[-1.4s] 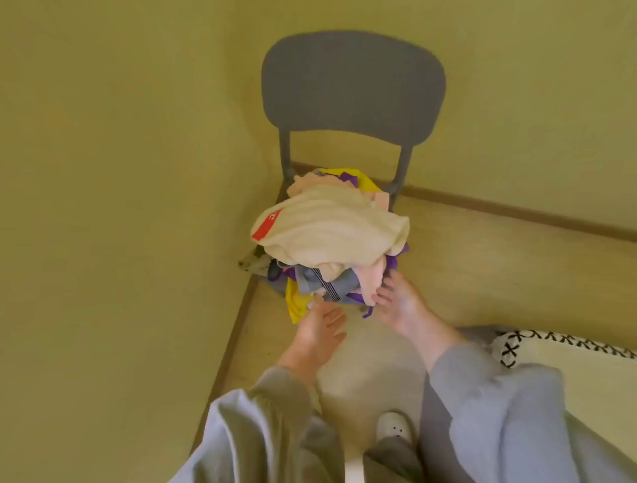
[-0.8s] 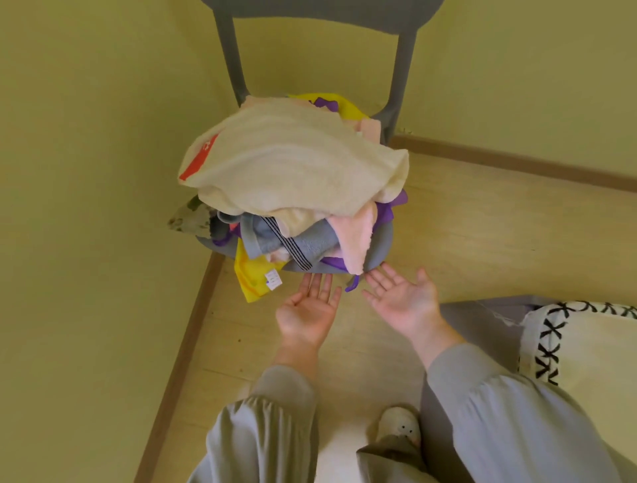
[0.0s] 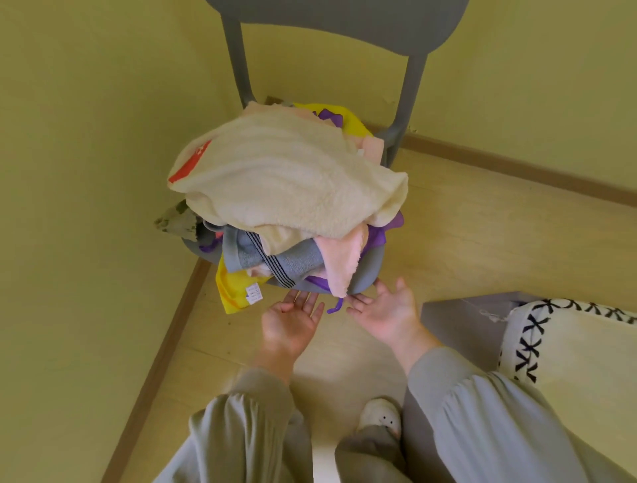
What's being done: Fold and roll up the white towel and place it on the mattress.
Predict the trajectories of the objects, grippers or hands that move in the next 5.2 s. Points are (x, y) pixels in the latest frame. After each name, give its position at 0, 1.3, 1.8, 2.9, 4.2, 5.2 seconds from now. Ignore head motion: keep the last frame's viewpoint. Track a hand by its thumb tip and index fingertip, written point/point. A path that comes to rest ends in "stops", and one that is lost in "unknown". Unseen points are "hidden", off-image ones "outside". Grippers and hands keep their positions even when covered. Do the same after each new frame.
white towel with red print: (289, 176) (289, 176) (289, 176) (309, 305) (396, 289) (480, 311)
gray plastic chair: (318, 115) outside hidden hidden hidden hidden
left hand: (297, 305)/(302, 286) outside outside outside unknown
right hand: (392, 275)/(363, 272) (455, 481)/(428, 464) outside outside unknown

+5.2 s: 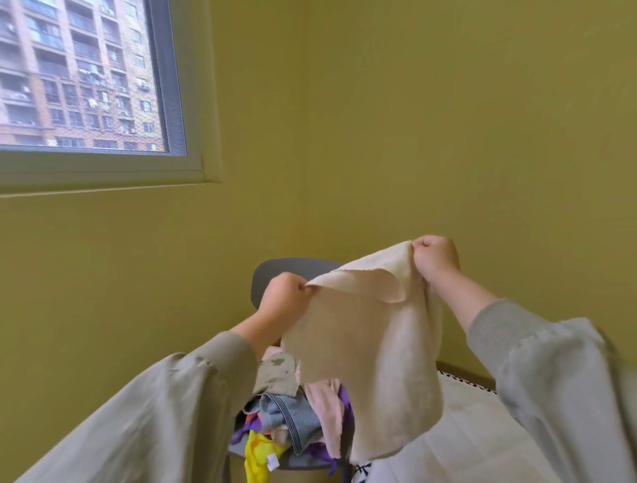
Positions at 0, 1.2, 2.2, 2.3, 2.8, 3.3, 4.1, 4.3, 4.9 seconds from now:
white towel with red print: (366, 344) (346, 338) (376, 202) (376, 202) (392, 160) (477, 173) (445, 324) (438, 372) (445, 406)
left hand: (311, 283)/(296, 296) (324, 240)/(334, 230) (298, 60)/(308, 78) (294, 61)/(303, 81) outside outside (393, 216)/(390, 227) (380, 267)/(375, 274) (378, 328)/(390, 335)
right hand: (417, 248)/(406, 251) (371, 238)/(373, 250) (463, 77)/(448, 83) (476, 76)/(460, 81) outside outside (538, 223)/(537, 229) (510, 275)/(511, 283) (517, 348)/(510, 353)

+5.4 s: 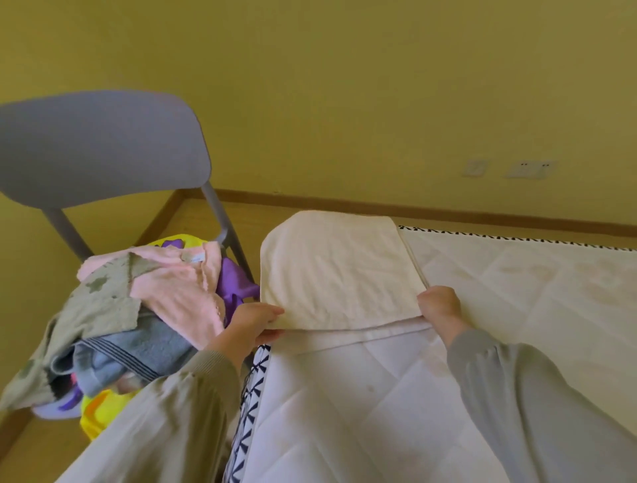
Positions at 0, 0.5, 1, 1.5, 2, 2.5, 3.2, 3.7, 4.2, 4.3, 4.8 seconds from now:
white towel with red print: (340, 276) (342, 280) (346, 283) (346, 283) (347, 298) (346, 298) (359, 328) (359, 353) (358, 344) stops
left hand: (272, 317)/(285, 313) (278, 342)/(290, 338) (274, 347)/(288, 351) (296, 352)/(299, 342) (307, 333)/(309, 322) (317, 350)/(316, 318) (336, 406)/(333, 405) (311, 339)/(318, 315) (317, 314)/(309, 286) stops
right hand: (426, 299)/(423, 301) (435, 305)/(432, 304) (436, 315)/(436, 317) (434, 319)/(434, 312) (396, 329)/(395, 296) (399, 309)/(418, 291) (455, 357)/(458, 350) (352, 327)/(353, 300) (333, 301)/(330, 276) (335, 298)/(327, 275) (344, 300)/(335, 278)

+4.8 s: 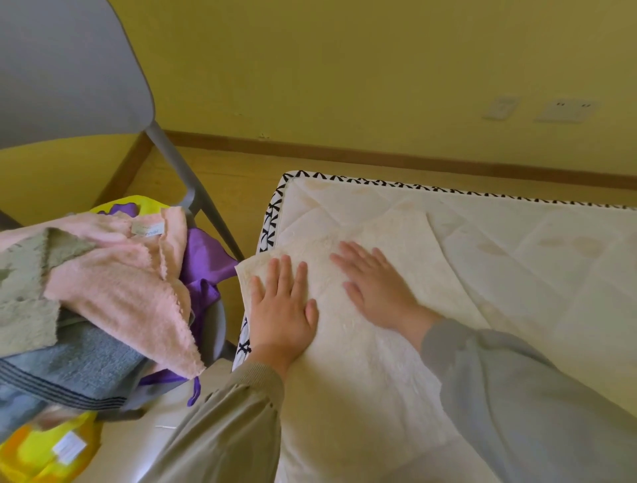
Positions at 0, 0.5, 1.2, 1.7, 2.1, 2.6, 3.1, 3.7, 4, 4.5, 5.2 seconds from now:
white towel with red print: (363, 337) (363, 337) (363, 337) (363, 337) (363, 337) (364, 339) (360, 349) (319, 329) (120, 234) hidden hidden
left hand: (310, 296)/(299, 259) (308, 296)/(298, 258) (303, 297)/(290, 261) (326, 315)/(312, 277) (318, 334)/(304, 292) (318, 335)/(305, 293) (316, 341)/(307, 298) (244, 155)/(256, 49) outside unknown
right hand: (345, 282)/(333, 253) (333, 272)/(329, 243) (367, 256)/(378, 231) (381, 295)/(383, 263) (406, 291)/(420, 262) (447, 278)/(464, 281) (423, 264)/(426, 262) (279, 129)/(280, 147) outside unknown

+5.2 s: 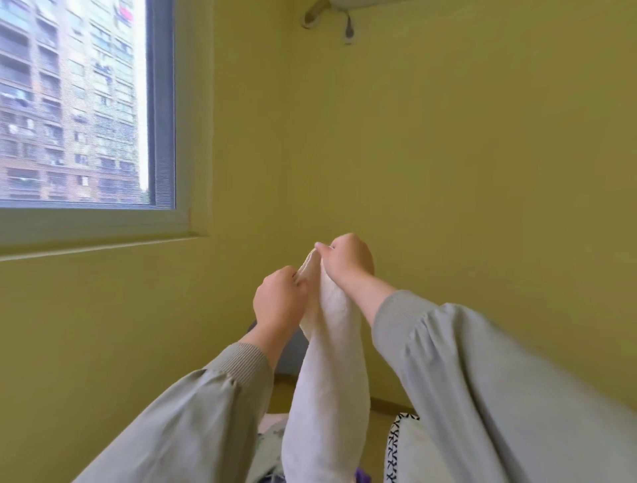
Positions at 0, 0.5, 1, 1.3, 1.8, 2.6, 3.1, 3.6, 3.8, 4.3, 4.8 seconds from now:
white towel with red print: (328, 373) (401, 392) (432, 401) (422, 413) (407, 394) outside outside (460, 481) outside outside outside
left hand: (293, 278)/(289, 291) (348, 261)/(344, 274) (378, 259)/(381, 281) (371, 291)/(373, 311) (314, 293)/(320, 312) (375, 378)/(380, 390) (390, 437)/(393, 438) (398, 426)/(397, 426) (391, 465)/(397, 457) outside outside
right hand: (322, 244)/(337, 260) (395, 269)/(402, 282) (432, 307)/(439, 314) (443, 354)/(454, 364) (473, 321)/(479, 334) (542, 408)/(540, 408) (510, 462)/(504, 456) (515, 449)/(514, 446) outside outside outside

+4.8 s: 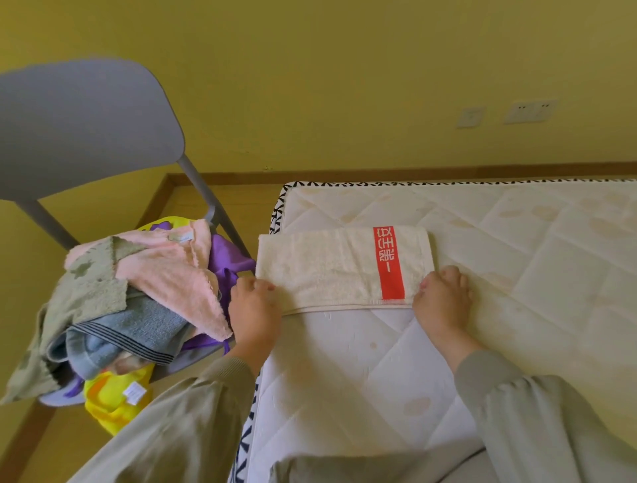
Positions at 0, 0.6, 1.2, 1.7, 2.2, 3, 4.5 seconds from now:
white towel with red print: (345, 269) (345, 267) (345, 267) (345, 267) (345, 267) (352, 268) (247, 224)
left hand: (264, 302)/(269, 289) (299, 290)/(289, 264) (299, 291)/(290, 264) (299, 291)/(290, 264) (300, 285)/(291, 270) (290, 258)/(265, 240) (227, 153)/(224, 158)
right hand: (428, 294)/(426, 288) (364, 283)/(367, 260) (322, 268)/(322, 245) (359, 241)/(368, 217) (329, 267)/(337, 240) (331, 266)/(337, 239) (302, 141)/(303, 84)

